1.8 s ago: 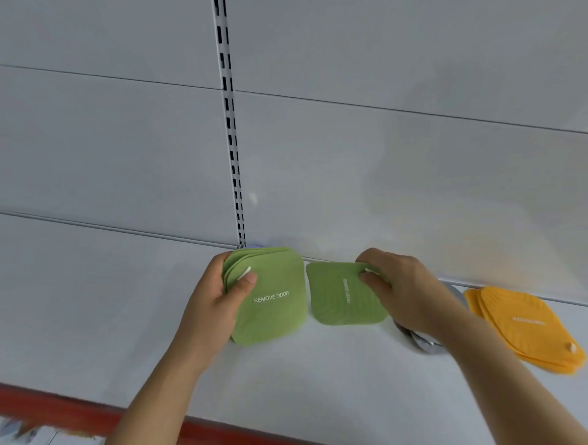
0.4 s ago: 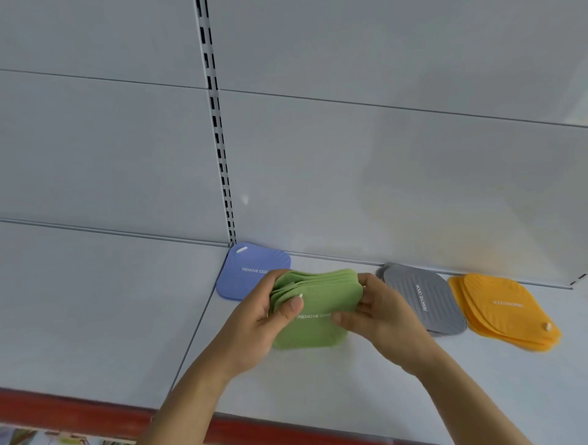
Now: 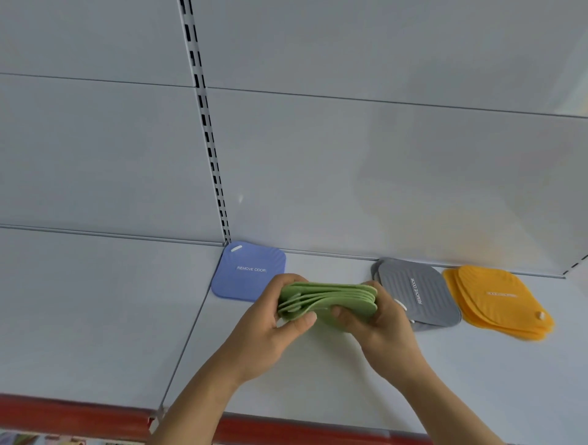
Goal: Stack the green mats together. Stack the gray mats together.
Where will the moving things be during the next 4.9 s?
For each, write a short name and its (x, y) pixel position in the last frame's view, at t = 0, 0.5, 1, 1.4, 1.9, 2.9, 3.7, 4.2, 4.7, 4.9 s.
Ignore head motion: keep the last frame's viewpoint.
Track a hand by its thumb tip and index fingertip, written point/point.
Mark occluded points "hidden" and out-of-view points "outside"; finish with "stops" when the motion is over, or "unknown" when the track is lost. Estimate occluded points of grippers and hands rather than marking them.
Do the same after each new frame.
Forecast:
stack of green mats: (328, 303) (332, 296) (333, 290) (334, 288) (331, 279) (324, 273) (325, 273) (327, 268) stops
gray mat: (419, 292) (419, 292) (419, 292) (419, 292) (419, 292) (419, 292) (419, 292) (427, 289) (524, 288) (544, 288)
left hand: (312, 314)/(309, 287) (303, 298)/(311, 287) (304, 292)/(313, 283) (302, 302)/(314, 293) (300, 277)/(296, 273) (315, 299)/(289, 282) (316, 308)/(295, 289) (382, 314)/(365, 314) (422, 290)/(414, 310) (398, 283)/(402, 294)
right hand: (334, 310)/(345, 303) (341, 311)/(340, 291) (354, 310)/(348, 294) (355, 317)/(351, 299) (356, 299)/(354, 285) (339, 307)/(353, 288) (347, 306)/(357, 285) (410, 324)/(413, 306) (432, 303)/(434, 316) (431, 315)/(415, 311)

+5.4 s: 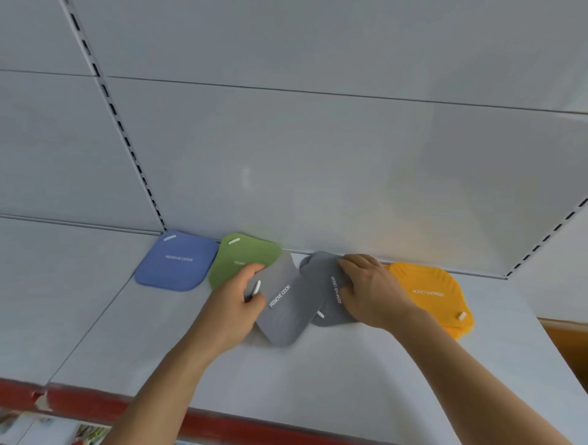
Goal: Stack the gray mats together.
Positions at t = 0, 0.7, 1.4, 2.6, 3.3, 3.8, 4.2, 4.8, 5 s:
gray mat: (283, 299) (246, 275) hidden hidden hidden hidden hidden hidden hidden
gray mat: (331, 289) (337, 284) (311, 270) (263, 275) (258, 278) hidden hidden hidden hidden
gray mat: hidden hidden hidden (338, 287) (307, 272) (296, 284) (272, 281) (255, 282) (255, 280)
gray mat: hidden hidden hidden hidden hidden (353, 267) (353, 267) (330, 279) (335, 277)
left hand: (259, 295)/(270, 270) (235, 254)/(244, 250) (276, 243)/(295, 242) (240, 246)/(252, 241) (257, 245)/(272, 242) (271, 247)/(284, 248) (248, 245)/(262, 246) (225, 244)/(241, 248) (223, 242)/(241, 246)
right hand: (346, 285)/(342, 269) (356, 265)/(353, 263) (341, 277)/(338, 267) (333, 282)/(347, 270) (335, 266)/(331, 261) (321, 283)/(318, 280) (341, 269)/(344, 258) (352, 265)/(344, 263) (360, 265)/(349, 266)

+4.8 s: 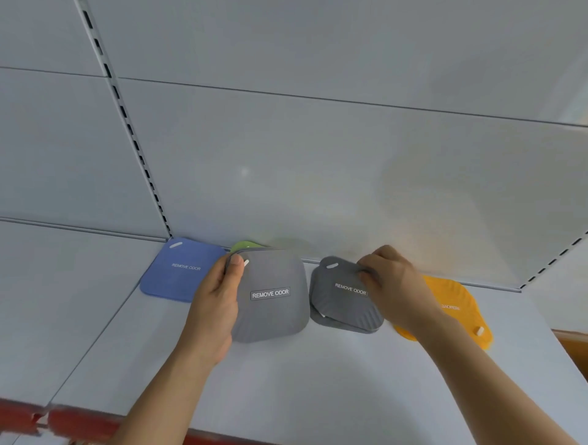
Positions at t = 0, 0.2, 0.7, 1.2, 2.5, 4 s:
gray mat: (345, 292) (357, 293) (320, 316) (313, 316) (282, 318) hidden
gray mat: hidden (342, 319) hidden hidden (334, 280) (348, 303)
left hand: (238, 255)/(255, 259) (236, 252)/(254, 257) (287, 268)/(310, 267) (300, 264)/(311, 269) (276, 261)/(291, 258) (326, 309)/(335, 286)
right hand: (365, 276)/(358, 274) (380, 279)/(369, 281) (328, 284)/(330, 284) (323, 285)/(325, 285) (355, 283)/(356, 280) (365, 316)/(372, 301)

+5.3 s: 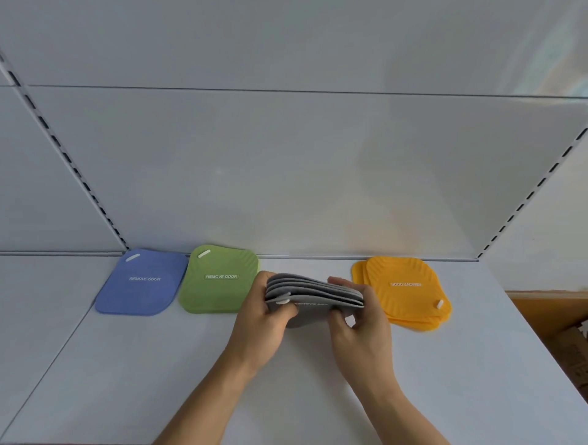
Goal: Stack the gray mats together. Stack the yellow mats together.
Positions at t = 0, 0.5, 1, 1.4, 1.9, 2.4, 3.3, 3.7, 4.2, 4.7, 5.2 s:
gray mat: (313, 301) (316, 296) (310, 277) (302, 277) (301, 278) (299, 276) (306, 275) stops
yellow mat: (406, 288) (406, 288) (406, 288) (406, 288) (406, 288) (406, 288) (406, 288) (416, 291) (460, 282) (436, 300) (393, 297)
yellow mat: hidden hidden hidden hidden hidden hidden hidden hidden hidden (425, 288) (407, 289)
left hand: (292, 308)/(294, 288) (292, 300)/(299, 286) (284, 279)/(278, 286) (278, 271)/(271, 255) (295, 307)/(270, 287) (289, 311)/(276, 288) (311, 307)/(296, 292) (395, 314)/(375, 300) (401, 299)/(381, 267) (371, 288)/(375, 288) (342, 296)/(339, 296)
right hand: (335, 314)/(332, 285) (341, 309)/(337, 297) (341, 293)/(339, 287) (330, 284)/(333, 266) (319, 304)/(332, 291) (319, 309)/(332, 293) (345, 309)/(357, 288) (420, 305)/(438, 315) (445, 290)/(450, 286) (446, 272)/(440, 259) (407, 306)/(429, 296)

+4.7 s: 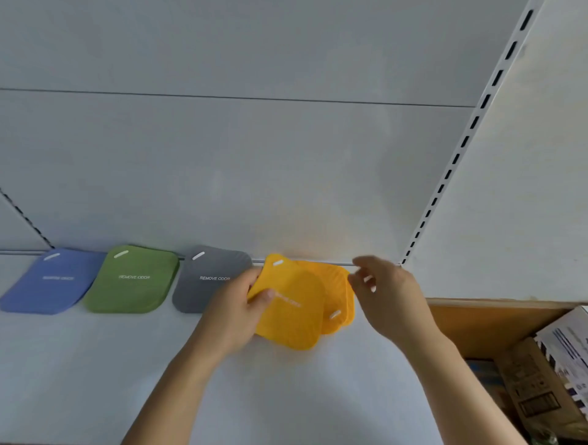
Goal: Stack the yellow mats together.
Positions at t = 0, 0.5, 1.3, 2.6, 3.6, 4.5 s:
yellow mat: (288, 302) (262, 300) (251, 302) hidden hidden hidden
yellow mat: (333, 292) (319, 293) (293, 316) (278, 304) (239, 304) hidden
yellow mat: hidden hidden hidden hidden (318, 294) (266, 316)
left hand: (273, 291)/(275, 291) (248, 299)/(244, 299) (264, 284)/(276, 275) (267, 284)/(272, 272) (216, 280)/(228, 269) (224, 285)/(250, 280)
right hand: (351, 277)/(351, 264) (317, 310)/(345, 301) (295, 282)/(274, 268) (304, 282)/(297, 272) (310, 292)/(343, 265) (282, 292)/(279, 288)

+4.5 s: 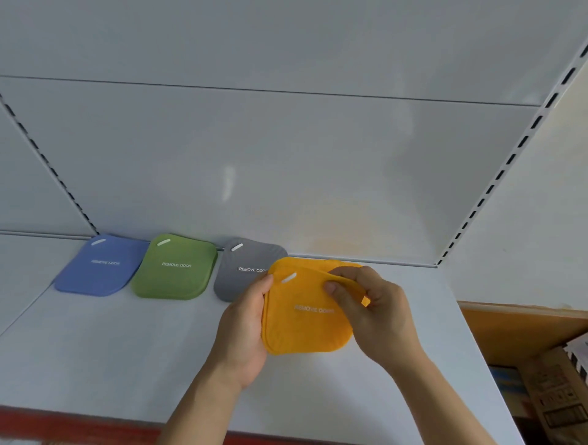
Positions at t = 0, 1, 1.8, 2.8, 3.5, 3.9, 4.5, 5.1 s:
yellow mat: (311, 309) (267, 308) hidden hidden hidden hidden hidden hidden
yellow mat: hidden (345, 292) (322, 300) (289, 303) (279, 295) (304, 275) hidden hidden
yellow mat: hidden (311, 281) hidden (343, 290) (404, 268) (337, 329) (332, 315) (354, 308)
left hand: (269, 276)/(291, 273) (233, 280)/(245, 269) (269, 278)/(287, 268) (260, 273)/(272, 266) (255, 259)/(263, 265) (305, 278)/(321, 273) (313, 288)/(323, 278) (333, 304)/(340, 292)
right hand: (327, 287)/(327, 281) (352, 285)/(360, 263) (350, 297)/(343, 302) (355, 297)/(385, 307) (419, 267)/(409, 250) (322, 304)/(305, 296) (335, 298)/(348, 271) (363, 308)/(369, 295)

